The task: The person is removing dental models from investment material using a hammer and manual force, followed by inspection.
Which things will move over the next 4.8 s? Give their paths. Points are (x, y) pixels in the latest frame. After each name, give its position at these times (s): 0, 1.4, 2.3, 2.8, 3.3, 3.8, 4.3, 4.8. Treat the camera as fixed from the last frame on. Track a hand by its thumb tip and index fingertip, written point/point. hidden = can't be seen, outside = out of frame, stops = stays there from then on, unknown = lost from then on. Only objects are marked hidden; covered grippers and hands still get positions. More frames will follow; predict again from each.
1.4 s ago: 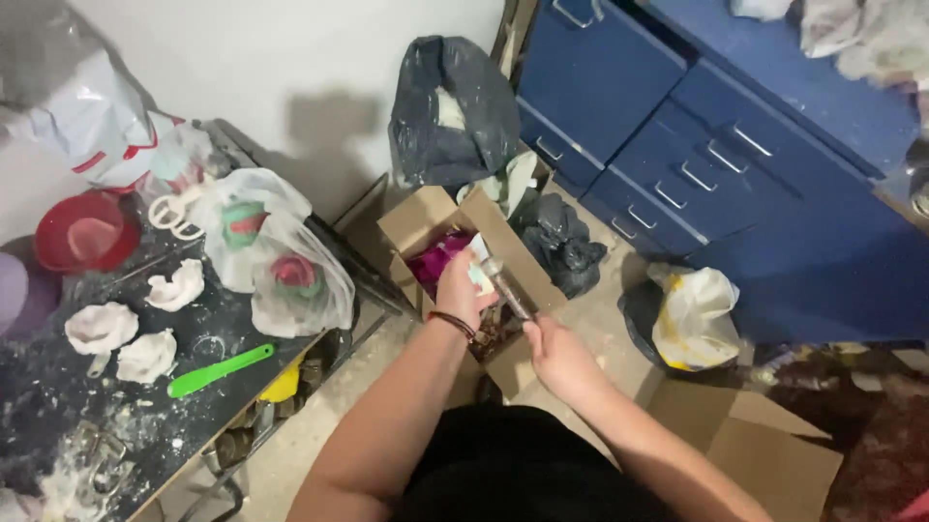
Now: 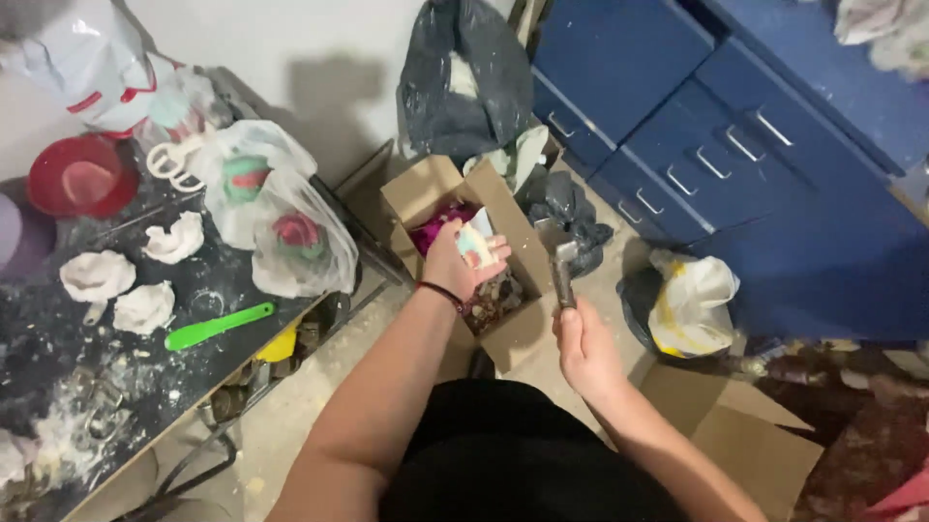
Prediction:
metal hammer: (562, 276) (531, 278) (535, 291) (532, 290) (526, 283) (519, 294) stops
plaster dental model with pink gums: (473, 246) (494, 260) (495, 263) (491, 264) (486, 257) (485, 268) (484, 262) (483, 260)
left hand: (466, 227)/(485, 237) (492, 236)/(498, 240) (494, 233)/(504, 235) (484, 238)/(490, 244) (478, 234)/(486, 232) (471, 232)/(481, 234) (475, 227)/(485, 228) (472, 233)/(482, 238)
right hand: (559, 319)/(555, 328) (548, 312)/(545, 323) (549, 316)/(546, 325) (544, 316)/(544, 328) (539, 314)/(540, 330) (546, 317)/(542, 335) (548, 312)/(542, 326) (549, 307)/(543, 329)

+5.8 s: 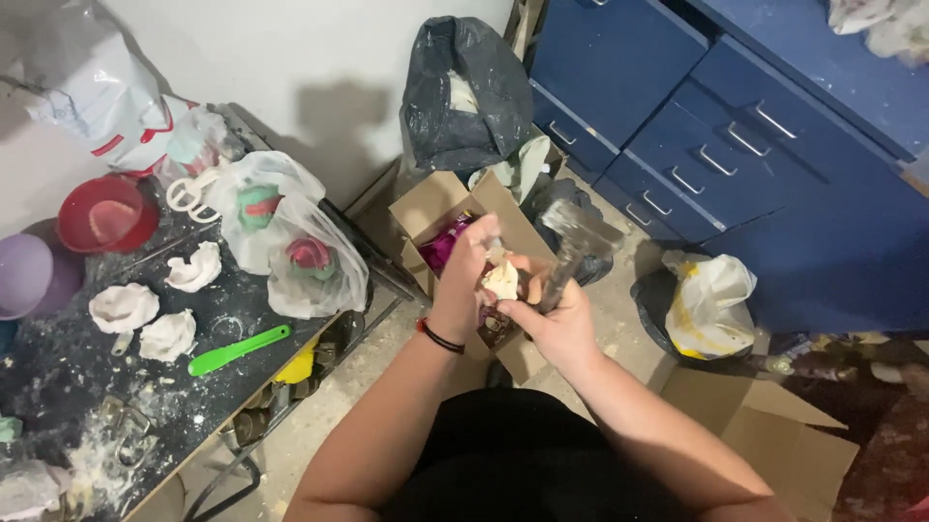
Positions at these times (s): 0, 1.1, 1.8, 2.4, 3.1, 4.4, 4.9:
metal hammer: (562, 268) (522, 278) (564, 260) (522, 282) (532, 281) (545, 259) (556, 255)
plaster dental model with pink gums: (501, 280) (483, 252) (479, 257) (486, 268) (483, 258) (497, 270) (494, 267)
left hand: (483, 247)/(500, 226) (477, 228)/(485, 242) (481, 235)/(485, 251) (483, 240)/(488, 253) (480, 238)/(485, 250) (500, 255)/(502, 235) (491, 223)/(499, 235)
right hand: (494, 302)/(530, 302) (544, 308)/(535, 313) (559, 299)/(552, 317) (545, 305)/(543, 322) (548, 306)/(545, 328) (506, 298)/(533, 292) (530, 284)/(548, 292)

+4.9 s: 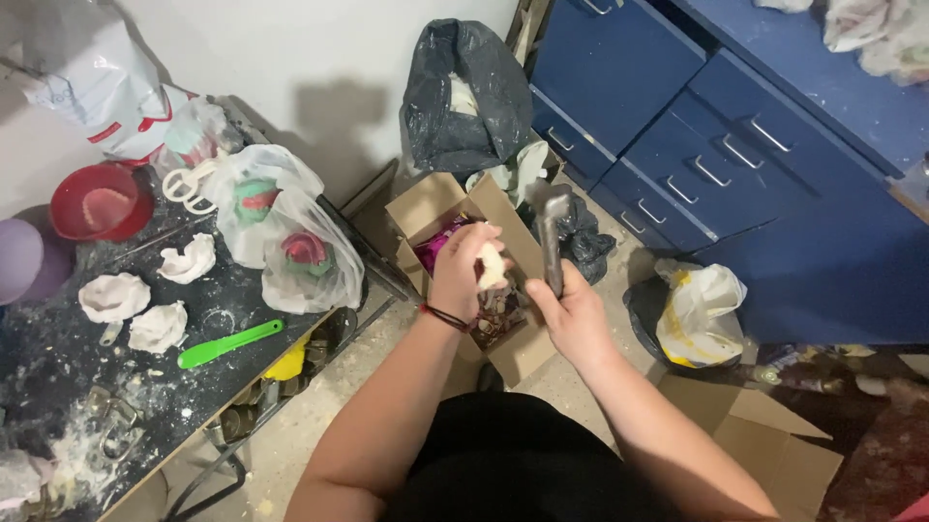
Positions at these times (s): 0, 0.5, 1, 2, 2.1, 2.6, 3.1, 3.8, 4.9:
metal hammer: (552, 255) (512, 288) (538, 275) (567, 262) (558, 257) (559, 256) (555, 238) (534, 241) outside
plaster dental model with pink gums: (491, 265) (480, 262) (486, 258) (485, 265) (482, 261) (493, 252) (505, 271) (473, 277) outside
left hand: (489, 222)/(496, 234) (477, 223)/(481, 238) (484, 225)/(487, 241) (481, 235)/(491, 249) (477, 236)/(481, 250) (496, 218)/(506, 229) (505, 225)/(505, 240) (439, 272)/(448, 269) outside
right hand: (525, 284)/(543, 292) (539, 309)/(534, 319) (547, 304)/(541, 315) (574, 295)/(559, 314) (578, 293)/(558, 314) (537, 295)/(549, 299) (520, 268)/(537, 276) (494, 287)/(513, 274) outside

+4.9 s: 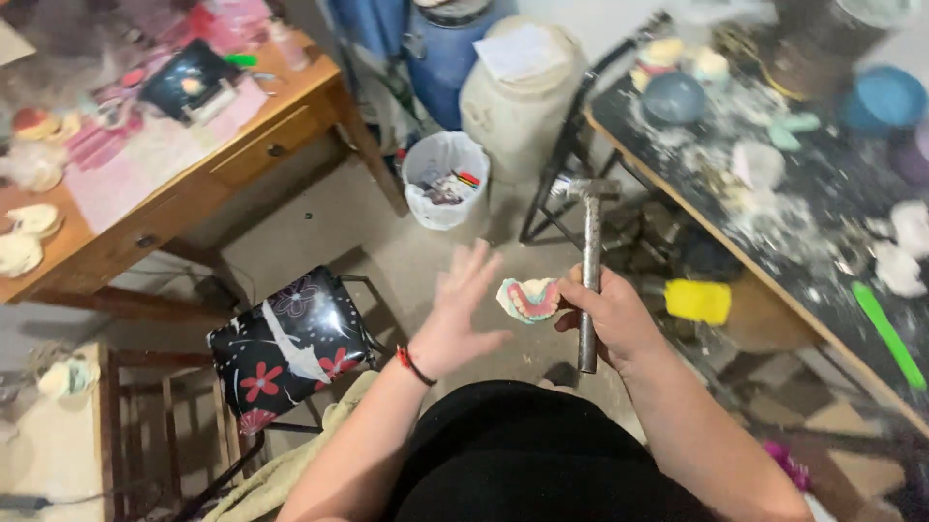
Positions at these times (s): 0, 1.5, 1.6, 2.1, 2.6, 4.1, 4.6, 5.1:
metal hammer: (591, 261) (467, 132) (481, 138) (533, 158) (746, 293) (857, 237) (835, 325) outside
plaster dental model with pink gums: (530, 299) (260, 99) (263, 95) hidden hidden hidden hidden hidden
left hand: (501, 328)/(500, 256) (264, 103)/(258, 106) (264, 109)/(258, 103) (379, 133)/(388, 112) (580, 198)/(596, 172) (727, 196)/(735, 192) (763, 246)/(755, 253) (784, 463)/(777, 454)
right hand: (560, 280)/(574, 287) (475, 151)/(480, 145) (485, 159)/(493, 149) (526, 176)/(534, 189) (711, 302)/(708, 306) (837, 263)/(847, 258) (813, 340)/(828, 338) outside

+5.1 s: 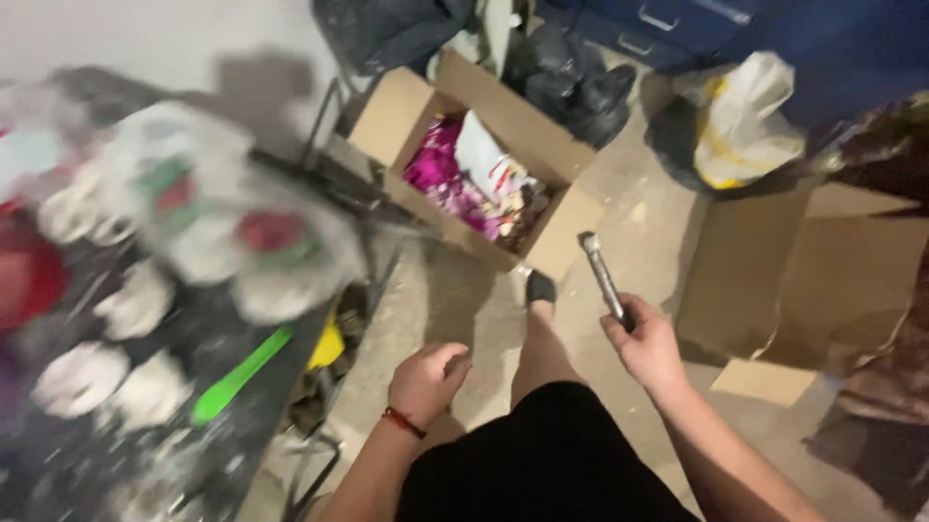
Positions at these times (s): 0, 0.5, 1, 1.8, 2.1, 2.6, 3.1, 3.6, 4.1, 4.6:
metal hammer: (604, 281) (581, 190) (572, 190) (619, 129) (614, 157) (597, 162) (568, 148) (603, 100) (385, 322) (224, 427)
metal articulator half: hidden (516, 223) (519, 218) (557, 170) (565, 179) (533, 173) (528, 154) (507, 170) (369, 440) outside
left hand: (470, 363)/(461, 348) (518, 230)/(516, 233) (521, 223)/(514, 226) (547, 176)/(549, 158) (560, 195)/(550, 114) (530, 152)/(529, 146) (525, 152)/(515, 123) (497, 167)/(497, 141) (330, 432)/(341, 413) outside
right hand: (607, 319)/(608, 302) (587, 209)/(584, 203) (576, 209)/(574, 205) (624, 139)/(603, 159) (580, 198)/(597, 187) (583, 189)/(588, 205) (589, 177)/(597, 198) (627, 130)/(612, 154) (394, 349)/(391, 312) (234, 439)/(213, 430)

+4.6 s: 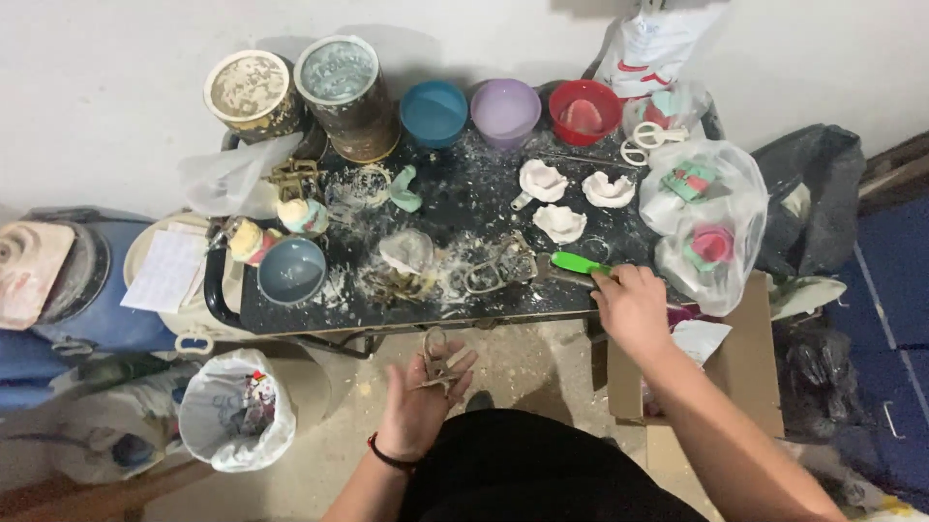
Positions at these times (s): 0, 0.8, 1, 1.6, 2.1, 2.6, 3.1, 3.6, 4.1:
metal hammer: (581, 278) (608, 282) stops
metal articulator half: (438, 362) (536, 311) (574, 306) (729, 395) outside outside outside (841, 299) hidden
metal articulator half with large loop: (491, 271) (581, 367) (616, 384) (669, 455) outside (926, 487) outside (824, 310) hidden
left hand: (394, 365)/(447, 350) (547, 299)/(570, 300) (586, 283)/(611, 303) (772, 407)/(791, 401) outside outside (823, 378)/(814, 380) (818, 447)/(804, 415) (824, 466)/(800, 437)
right hand: (592, 290)/(592, 275) (607, 297)/(583, 333) (682, 313)/(635, 337) (810, 406)/(720, 361) outside outside outside (836, 306)/(845, 306) (880, 342)/(873, 338)

